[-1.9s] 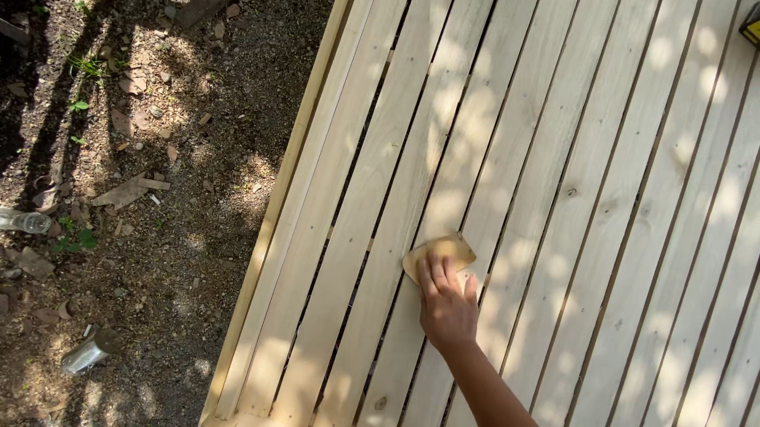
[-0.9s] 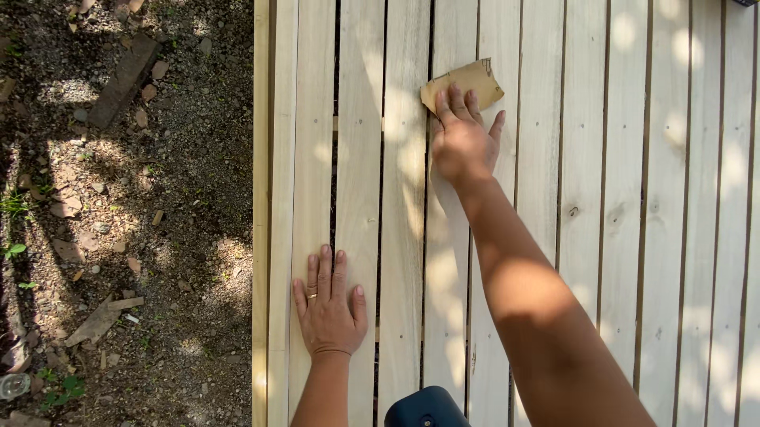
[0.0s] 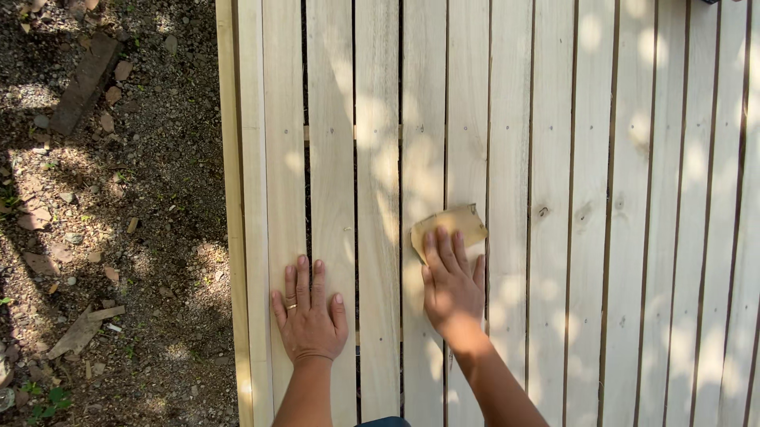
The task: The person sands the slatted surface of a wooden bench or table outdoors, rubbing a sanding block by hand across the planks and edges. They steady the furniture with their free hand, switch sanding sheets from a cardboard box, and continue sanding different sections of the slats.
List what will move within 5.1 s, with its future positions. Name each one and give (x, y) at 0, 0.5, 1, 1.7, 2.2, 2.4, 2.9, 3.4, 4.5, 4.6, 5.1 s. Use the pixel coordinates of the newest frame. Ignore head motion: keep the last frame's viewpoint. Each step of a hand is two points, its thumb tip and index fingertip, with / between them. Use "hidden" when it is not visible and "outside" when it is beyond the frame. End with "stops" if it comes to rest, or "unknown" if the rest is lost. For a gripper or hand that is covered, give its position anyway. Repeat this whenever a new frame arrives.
tan sandpaper sheet: (448, 231) (427, 82) (454, 252) (477, 296) (469, 257) (463, 273) (465, 155) (469, 199) (353, 233) (353, 257) (345, 197)
left hand: (336, 296)/(318, 262) (337, 294)/(320, 261) (338, 295)/(320, 261) (338, 295)/(320, 260) (333, 294)/(315, 259) (332, 292)/(313, 258) (329, 290)/(311, 256) (332, 292)/(314, 257) (333, 285)/(313, 251) (324, 285)/(302, 252) (381, 196)/(336, 164)
right hand: (423, 262)/(426, 226) (407, 120)/(401, 86) (437, 283)/(435, 253) (461, 331)/(461, 300) (469, 301)/(463, 256) (453, 317)/(468, 282) (436, 183)/(473, 142) (439, 225)/(475, 179) (343, 281)/(355, 224) (349, 297)/(358, 242) (411, 184)/(430, 142)

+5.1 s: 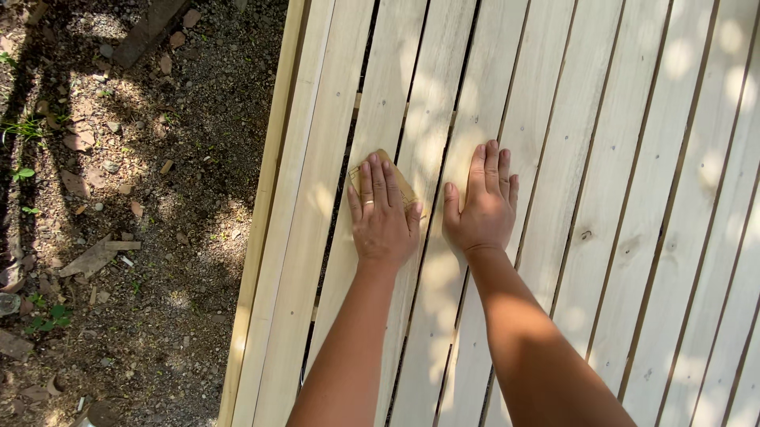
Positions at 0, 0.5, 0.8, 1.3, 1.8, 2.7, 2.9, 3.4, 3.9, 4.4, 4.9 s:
tan sandpaper sheet: (382, 185) (368, 306) (395, 119) (386, 274) (396, 219) (385, 227) (408, 103) (333, 301) (346, 218) (346, 170) (318, 284)
left hand: (419, 192)/(381, 150) (394, 314)/(370, 276) (424, 132)/(404, 80) (410, 291)/(395, 250) (425, 234)/(407, 190) (412, 243)/(391, 201) (437, 120)/(419, 66) (358, 312)/(333, 274) (372, 234)/(350, 191) (372, 184)/(349, 141) (345, 287)/(313, 250)
right hand: (451, 187)/(482, 147) (447, 196)/(476, 157) (447, 195)/(478, 157) (454, 200)/(471, 162) (457, 200)/(469, 162) (458, 199)/(471, 161) (458, 200)/(473, 160) (457, 202)/(470, 162) (463, 201)/(476, 161) (427, 190)/(474, 163) (430, 192)/(476, 166)

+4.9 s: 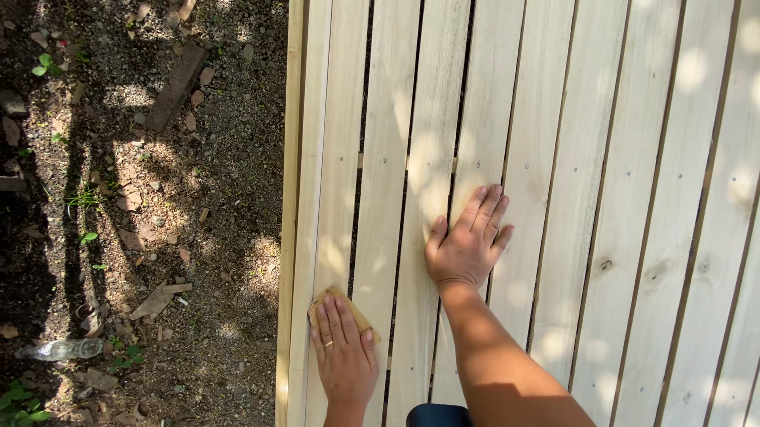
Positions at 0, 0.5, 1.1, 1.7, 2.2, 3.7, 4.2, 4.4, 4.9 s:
tan sandpaper sheet: (342, 320) (362, 117) (346, 322) (348, 242) (352, 243) (364, 311) (374, 250) (377, 153) (352, 269)
left hand: (368, 320)/(334, 288) (392, 125)/(366, 80) (372, 330)/(342, 299) (376, 261)/(345, 224) (379, 254)/(348, 218) (392, 322)/(368, 287) (400, 266)/(379, 230) (407, 163)/(379, 123) (381, 283)/(355, 248)
right hand: (441, 218)/(484, 188) (444, 222)/(489, 192) (445, 223)/(488, 193) (449, 217)/(493, 187) (448, 214)/(495, 184) (449, 220)/(493, 189) (448, 223)/(492, 193) (449, 220)/(494, 190) (453, 205)/(499, 174)

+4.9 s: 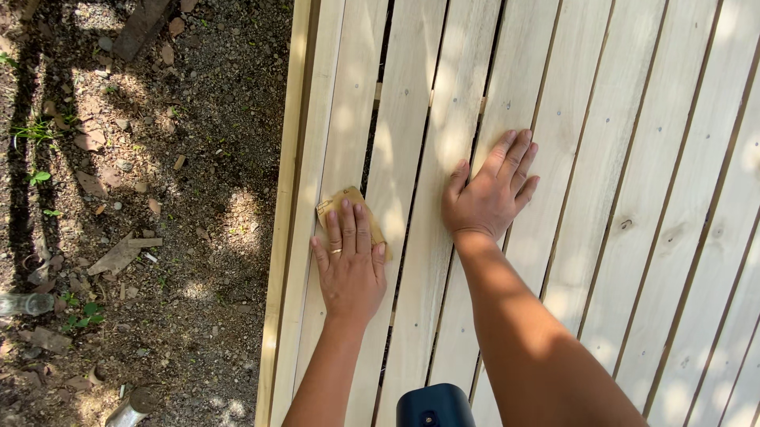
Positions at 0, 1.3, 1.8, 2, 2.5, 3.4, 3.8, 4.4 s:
tan sandpaper sheet: (351, 224) (374, 78) (370, 163) (373, 138) (377, 145) (348, 249) (383, 32) (384, 24)
left hand: (382, 241)/(356, 201) (295, 256)/(284, 238) (300, 261)/(291, 243) stops
right hand: (464, 163)/(516, 132) (340, 115)/(342, 69) (345, 198)/(346, 164) (343, 180)/(344, 140) (347, 188)/(350, 158) (328, 272)/(321, 234) (349, 76)/(350, 23) (355, 67)/(352, 16)

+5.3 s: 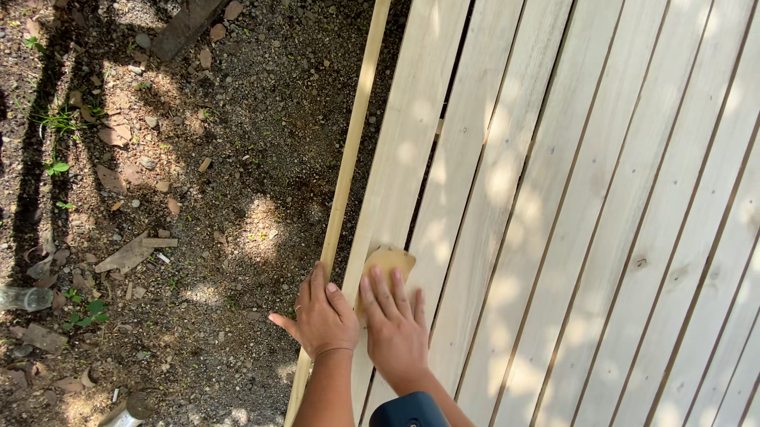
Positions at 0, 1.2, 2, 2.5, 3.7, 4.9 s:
tan sandpaper sheet: (385, 275) (403, 218) (415, 288) (432, 124) (409, 337) (379, 136)
left hand: (329, 285)/(319, 262) (333, 281)/(320, 260) (333, 284)/(322, 262) (333, 280)/(322, 259) (398, 329)/(390, 299) (391, 136)/(379, 101)
right hand: (371, 305)/(361, 265) (381, 248)/(379, 210) (395, 309)/(391, 269) (404, 163)/(410, 118) (446, 330)/(433, 307) (417, 219)/(433, 175)

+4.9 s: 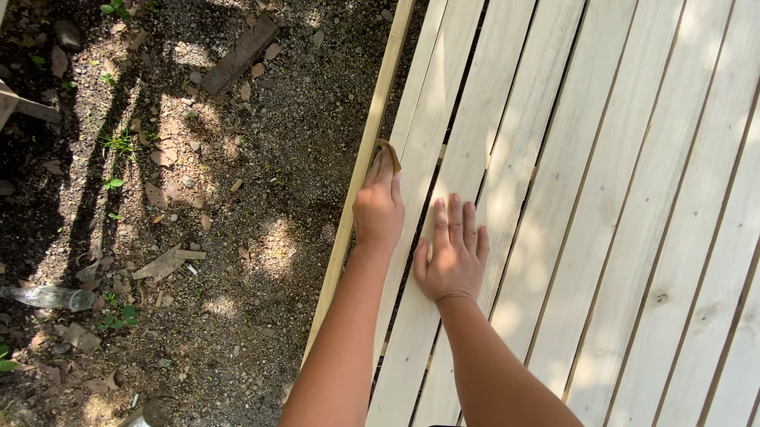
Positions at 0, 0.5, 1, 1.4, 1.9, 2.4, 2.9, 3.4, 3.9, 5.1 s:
tan sandpaper sheet: (386, 161) (375, 183) (341, 287) (325, 365) outside (345, 329) (336, 370) (333, 365) (397, 171) (378, 222)
left hand: (397, 161)/(386, 129) (384, 190)/(382, 171) (370, 287)/(355, 257) (358, 354)/(339, 321) outside/(314, 402) (374, 319)/(358, 288) (364, 363)/(341, 332) (364, 370)/(357, 334) (420, 170)/(415, 134) (395, 229)/(390, 187)
right hand: (425, 244)/(441, 201) (427, 248)/(442, 205) (430, 235)/(444, 190) (431, 227)/(446, 182) (433, 215)/(447, 172) (438, 201)/(452, 158) (419, 243)/(430, 204) (441, 207)/(467, 164) (439, 227)/(461, 187) (426, 249)/(447, 208)

